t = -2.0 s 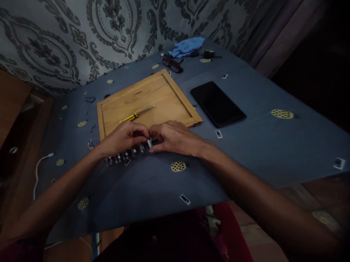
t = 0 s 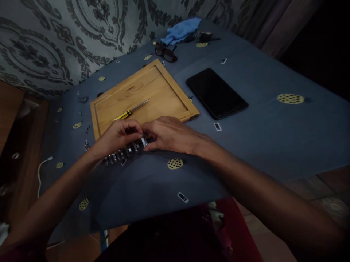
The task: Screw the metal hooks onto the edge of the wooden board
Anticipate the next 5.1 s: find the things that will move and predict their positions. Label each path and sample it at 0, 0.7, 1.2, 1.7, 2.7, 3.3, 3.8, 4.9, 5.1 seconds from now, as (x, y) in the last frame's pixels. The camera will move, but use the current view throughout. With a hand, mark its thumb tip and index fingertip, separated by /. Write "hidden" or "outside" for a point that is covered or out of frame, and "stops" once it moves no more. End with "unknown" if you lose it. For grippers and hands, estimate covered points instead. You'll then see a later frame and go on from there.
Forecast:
left hand: (145, 137)/(141, 137) (144, 150)/(140, 131) (148, 150)/(140, 127) (148, 151)/(139, 128) (147, 147)/(139, 129) (147, 147)/(139, 131) (147, 147)/(140, 129) (144, 144)/(142, 132) (144, 143)/(141, 134)
right hand: (144, 148)/(146, 139) (145, 147)/(145, 137) (147, 146)/(144, 136) (146, 146)/(144, 135) (146, 134)/(144, 132) (156, 143)/(156, 145) (168, 144)/(160, 150) (146, 137)/(133, 127) (147, 137)/(130, 124)

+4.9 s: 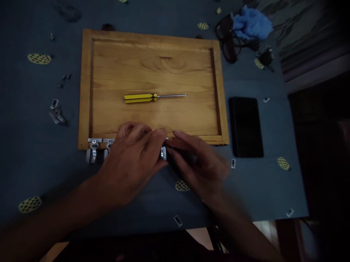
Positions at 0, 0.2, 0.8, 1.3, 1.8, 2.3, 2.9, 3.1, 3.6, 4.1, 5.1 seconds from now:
tiny metal screw: hidden hidden hidden hidden hidden hidden hidden (174, 161) (174, 158) (174, 151) hidden
left hand: (164, 154)/(168, 139) (165, 154)/(166, 142) (162, 154)/(163, 143) (162, 156)/(162, 143) (162, 155)/(163, 140) (162, 155)/(163, 141) (161, 154)/(162, 142) (161, 155)/(162, 141) (162, 156)/(162, 141) (163, 154)/(164, 143) (162, 150)/(166, 141)
right hand: (171, 148)/(167, 131) (171, 147)/(168, 127) (169, 147)/(162, 132) (173, 150)/(170, 142) (173, 153)/(166, 148) (171, 153)/(163, 152) (169, 158)/(167, 162) (173, 160)/(172, 165) (174, 160)/(176, 163) (173, 152)/(171, 151) (167, 148)/(169, 137)

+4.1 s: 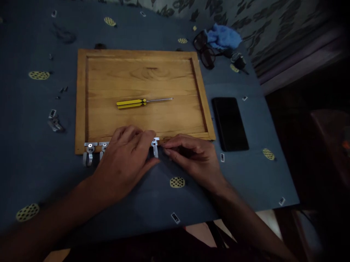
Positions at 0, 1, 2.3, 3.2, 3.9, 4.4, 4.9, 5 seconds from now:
yellow and black screwdriver: (144, 102) (144, 102) (144, 102) (144, 102) (141, 104) (213, 113) (214, 130) (207, 133)
right hand: (163, 149)/(161, 149) (157, 146)/(158, 136) (149, 143)/(158, 143) (164, 143)/(154, 142) (146, 108)/(136, 99) (194, 117)/(209, 115) (195, 135)/(209, 130) (190, 137)/(204, 133)

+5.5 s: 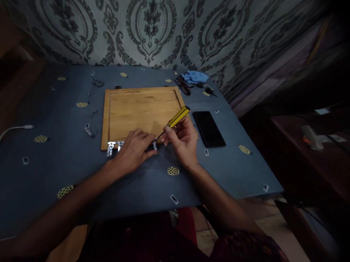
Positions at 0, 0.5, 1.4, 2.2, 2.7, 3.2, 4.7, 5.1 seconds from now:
yellow and black screwdriver: (171, 124) (172, 124) (173, 125) (171, 126) (166, 127) (165, 128) (160, 123) (158, 127)
left hand: (157, 152)/(156, 143) (157, 152)/(155, 142) (155, 150)/(152, 141) (154, 150)/(152, 141) (154, 151)/(153, 140) (155, 151)/(153, 140) (170, 113)/(168, 109) (173, 116)/(166, 111)
right hand: (161, 125)/(173, 125) (161, 126)/(171, 124) (162, 127)/(172, 126) (159, 129)/(169, 128) (153, 132)/(165, 132) (153, 132)/(164, 133) (166, 143)/(163, 142) (158, 160)/(150, 151)

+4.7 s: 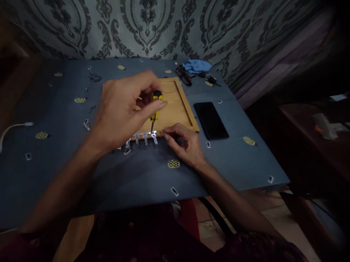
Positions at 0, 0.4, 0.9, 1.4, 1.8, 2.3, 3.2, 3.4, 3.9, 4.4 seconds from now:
yellow and black screwdriver: (155, 112) (153, 114) (155, 117) (147, 111) (147, 112) (150, 112) stops
left hand: (166, 102)/(164, 98) (169, 104)/(162, 99) (177, 107)/(163, 102) (163, 96)/(157, 93) (160, 97)/(156, 93) (166, 103)/(157, 100) (164, 103)/(158, 102) (161, 105)/(159, 102) (161, 105)/(156, 102) (159, 106)/(154, 103)
right hand: (165, 135)/(162, 135) (158, 154)/(150, 145) (161, 157)/(151, 145) (160, 156)/(156, 153) (157, 152)/(156, 151) (158, 146)/(158, 141) (156, 145)/(154, 148) (155, 145)/(154, 147) (156, 149)/(158, 150) (161, 152)/(160, 155)

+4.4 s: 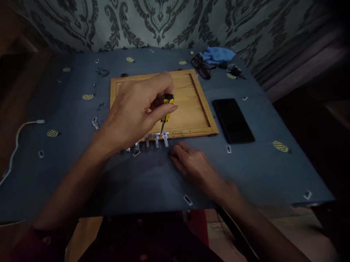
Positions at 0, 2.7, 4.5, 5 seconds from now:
yellow and black screwdriver: (166, 114) (171, 110) (173, 112) (175, 113)
right hand: (172, 155)/(171, 158) (170, 135)/(167, 138) (175, 141)/(170, 140) (176, 146)/(167, 142)

